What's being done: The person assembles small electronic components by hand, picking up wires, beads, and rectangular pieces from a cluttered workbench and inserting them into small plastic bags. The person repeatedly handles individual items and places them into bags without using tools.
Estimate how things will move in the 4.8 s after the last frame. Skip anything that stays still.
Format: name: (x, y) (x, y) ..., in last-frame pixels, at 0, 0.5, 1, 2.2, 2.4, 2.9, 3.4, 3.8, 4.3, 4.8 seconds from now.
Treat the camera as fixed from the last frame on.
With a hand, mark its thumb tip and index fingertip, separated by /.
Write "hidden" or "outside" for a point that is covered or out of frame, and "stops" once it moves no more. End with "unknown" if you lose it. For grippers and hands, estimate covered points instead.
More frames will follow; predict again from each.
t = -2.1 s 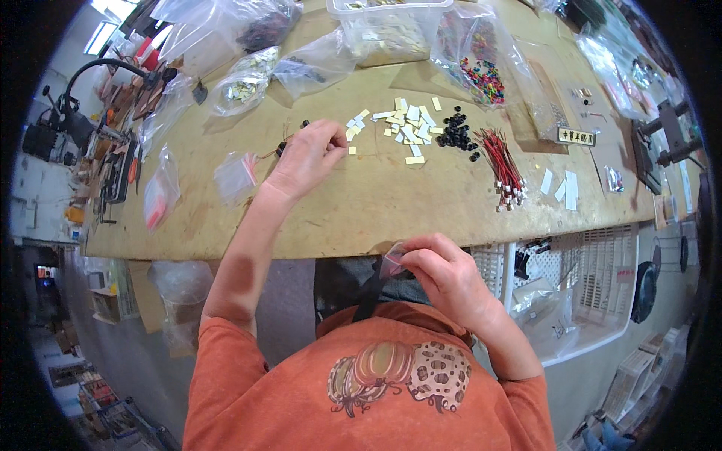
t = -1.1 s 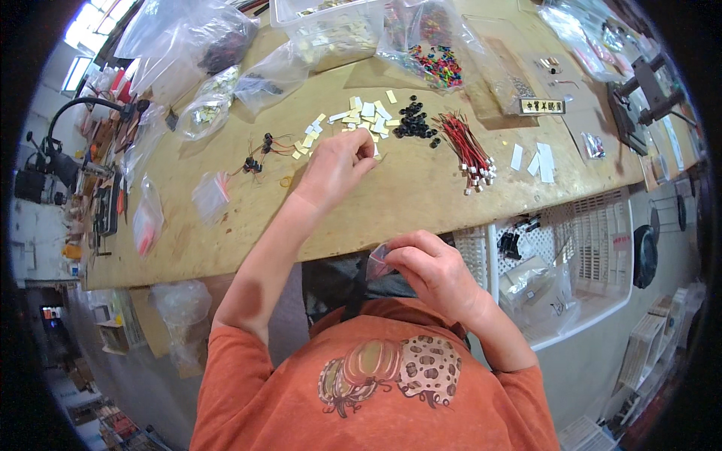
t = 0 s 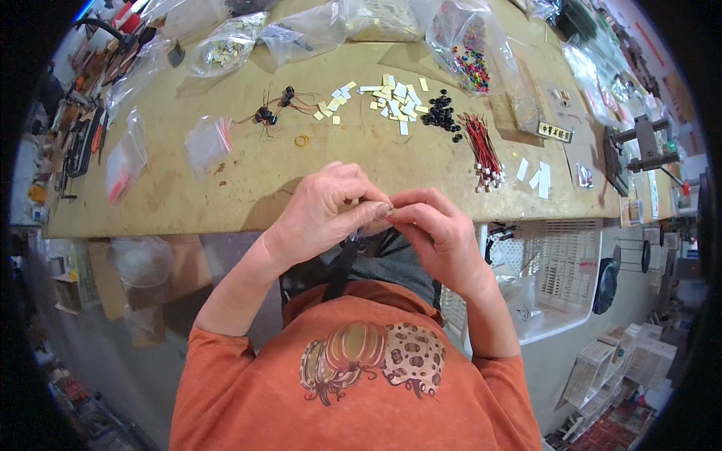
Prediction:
small clear zip bag: (373, 223) (406, 211) (415, 159) (416, 156) (427, 162) (426, 159) (423, 158) stops
few colored beads: hidden hidden hidden hidden hidden hidden (489, 73) (487, 73) (481, 69) (475, 66)
left hand: (379, 209)/(385, 202) (397, 205)/(394, 202) (405, 175)/(405, 169) (407, 168)/(404, 161) (418, 176)/(411, 168) (420, 177)/(412, 169) (416, 174)/(410, 167) stops
right hand: (398, 227)/(394, 215) (418, 201)/(416, 190) (461, 143)/(464, 139) (485, 102)/(477, 94) (481, 72)/(482, 73) (464, 75)/(469, 74) (511, 59)/(475, 57) (496, 60)/(477, 67) (452, 60)/(457, 66) (499, 55)/(466, 55)

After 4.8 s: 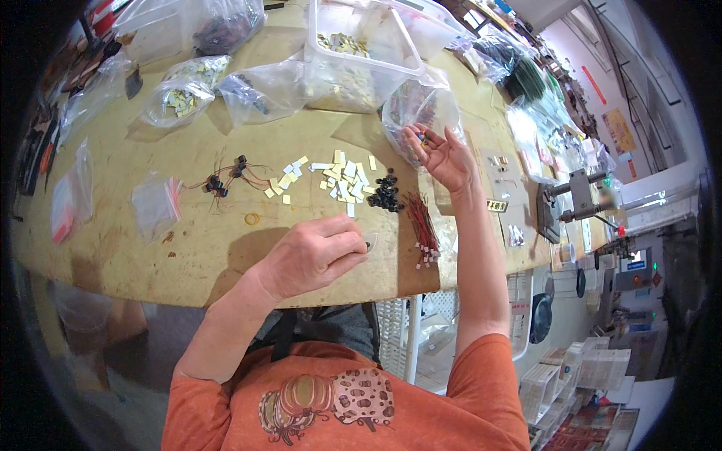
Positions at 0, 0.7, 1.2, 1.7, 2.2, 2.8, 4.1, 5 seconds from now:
small clear zip bag: (369, 242) (367, 243) (367, 242) (366, 237) (367, 248) (372, 251) (380, 256) (372, 244)
few colored beads: (423, 138) (420, 144) (419, 143) (412, 206) (408, 241) (405, 260) hidden hidden
left hand: (362, 257)/(357, 252) (359, 258)/(353, 253) (358, 255)/(356, 251) (357, 250)/(354, 245) (357, 260)/(358, 255) (355, 268)/(361, 262) (364, 270)/(368, 264) (361, 257)/(359, 254)
right hand: (447, 127)/(416, 126) (442, 133)/(415, 129) (438, 133)/(416, 129) (451, 184)/(403, 185) (443, 217)/(398, 218) (431, 232)/(392, 245) (436, 161)/(433, 156) (437, 138)/(434, 140)

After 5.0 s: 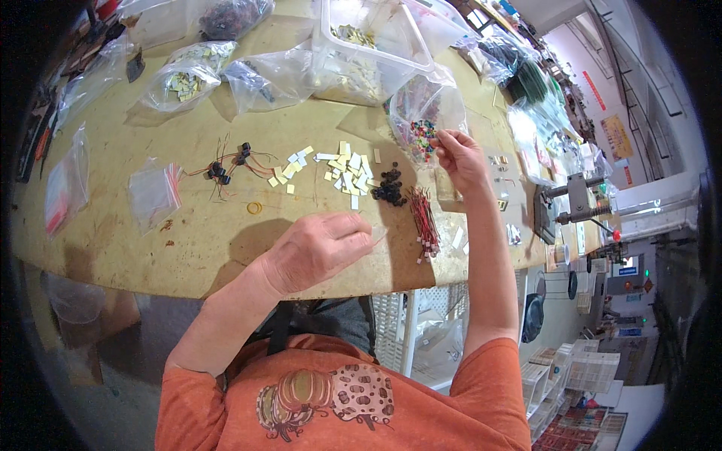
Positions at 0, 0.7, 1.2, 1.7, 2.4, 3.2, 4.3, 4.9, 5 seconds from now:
small clear zip bag: (376, 237) (381, 251) (390, 243) (389, 242) (390, 244) (370, 252) (389, 275) (387, 264) (403, 262)
few colored beads: hidden hidden (366, 247) (360, 249) (362, 249) hidden (372, 264) (361, 261) (370, 260)
small black round piece: hidden (372, 246) (373, 244) (369, 244) (368, 244) hidden (382, 264) (369, 269) (383, 264)
few tiny metal parts: hidden hidden hidden (481, 163) (487, 173) (403, 242) hidden hidden hidden
left hand: (364, 250)/(362, 246) (360, 246)/(363, 243) (356, 244)/(362, 238) (356, 243)/(357, 237) (355, 242)/(357, 237) (356, 248)/(361, 244) (360, 255)/(366, 244) (355, 266)/(361, 260) (357, 266)/(366, 261)
right hand: (441, 134)/(438, 136) (410, 203)/(404, 204) (465, 181)/(470, 168) (483, 158)/(479, 158) (497, 166)/(482, 163) (434, 211)/(394, 227) (383, 252)/(381, 245) (386, 240)/(386, 245) (395, 238)/(391, 242)

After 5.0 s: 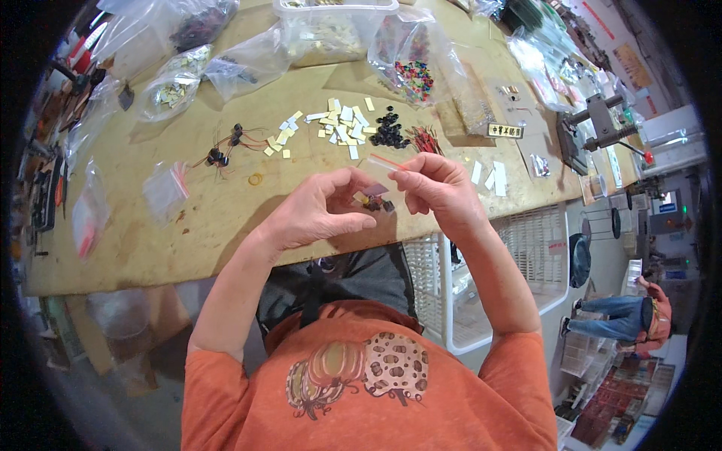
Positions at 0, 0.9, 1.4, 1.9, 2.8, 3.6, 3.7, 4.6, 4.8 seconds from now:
small clear zip bag: (379, 185) (538, 169) hidden hidden hidden (547, 165) stops
small clear zip bag: hidden hidden hidden (169, 188) (317, 251) (339, 237) (340, 235) (345, 225) (343, 229)
left hand: (363, 214)/(373, 207) (342, 198)/(347, 185) (341, 197)/(336, 193) (170, 199)/(163, 204) (296, 249)/(291, 251) (325, 267)/(323, 257) (325, 267)/(324, 256) (326, 255)/(338, 244) (334, 260)/(339, 249)
right hand: (394, 176)/(393, 182) (544, 174)/(542, 171) (540, 169)/(542, 156) (433, 186)/(423, 179) (330, 261)/(325, 268) (337, 253)/(344, 260) (338, 253)/(345, 260) (344, 240)/(345, 254) (343, 242)/(342, 257)

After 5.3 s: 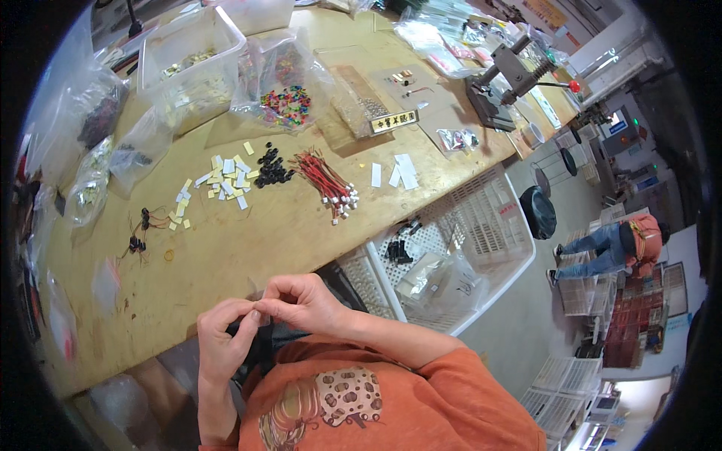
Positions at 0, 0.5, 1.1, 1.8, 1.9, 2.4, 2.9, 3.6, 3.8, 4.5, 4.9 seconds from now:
small clear zip bag: (254, 293) (260, 302) (264, 297) (269, 293) (267, 295) (282, 294) (280, 295) (282, 300) (281, 300) (277, 299) (274, 296)
white rectangular strip: (376, 175) (376, 175) (376, 175) (379, 174) (374, 174) (262, 302) (263, 305) (267, 309) (266, 308) (261, 306) (257, 305)
left hand: (255, 312)/(257, 310) (246, 302)/(245, 300) (258, 313)/(251, 315) (259, 305)/(254, 306) (260, 305)/(254, 307) (282, 317)/(274, 316) (275, 326)/(275, 320) (279, 321)/(270, 320) (278, 320)/(269, 318) (274, 320)/(265, 318) (270, 317)/(262, 315)
right hand: (259, 304)/(272, 313) (264, 303)/(280, 313) (383, 172)/(387, 162) (380, 166)/(385, 163) (380, 164)/(384, 161) (298, 288)/(294, 282) (304, 312)/(288, 304) (347, 179)/(354, 178) (349, 178)/(354, 181) (357, 175)/(359, 175) (365, 167)/(365, 168)

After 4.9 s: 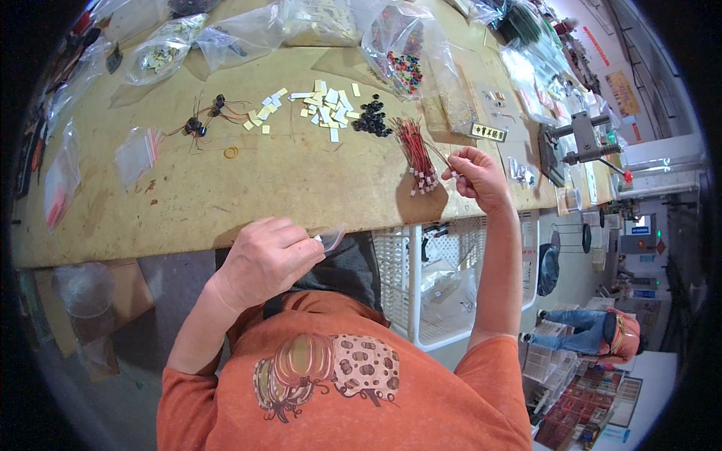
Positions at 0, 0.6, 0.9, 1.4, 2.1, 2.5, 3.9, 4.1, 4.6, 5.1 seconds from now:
small clear zip bag: (331, 238) (327, 237) (328, 238) (327, 239) (399, 141) (411, 157) (342, 190) (348, 209) (352, 237) (354, 249)
red and black wire with white connector: (438, 154) (405, 200) (405, 201) (406, 153) (439, 172) (435, 185) (431, 172) (393, 192) (344, 221) (347, 226)
left hand: (316, 258)/(311, 252) (312, 258)/(308, 252) (314, 259)/(308, 254) (314, 261)/(309, 254) (404, 190)/(396, 160) (410, 186)/(405, 175) (321, 216)/(325, 208) (330, 228)/(333, 220) (336, 240)/(337, 233) (341, 248)/(339, 239)
right hand: (448, 158)/(446, 159) (442, 168)/(439, 162) (424, 187)/(423, 176) (456, 147)/(452, 147) (440, 174)/(431, 174) (424, 190)/(423, 182) (448, 171)/(433, 163) (390, 197)/(380, 192) (358, 232)/(354, 222) (366, 237)/(359, 231)

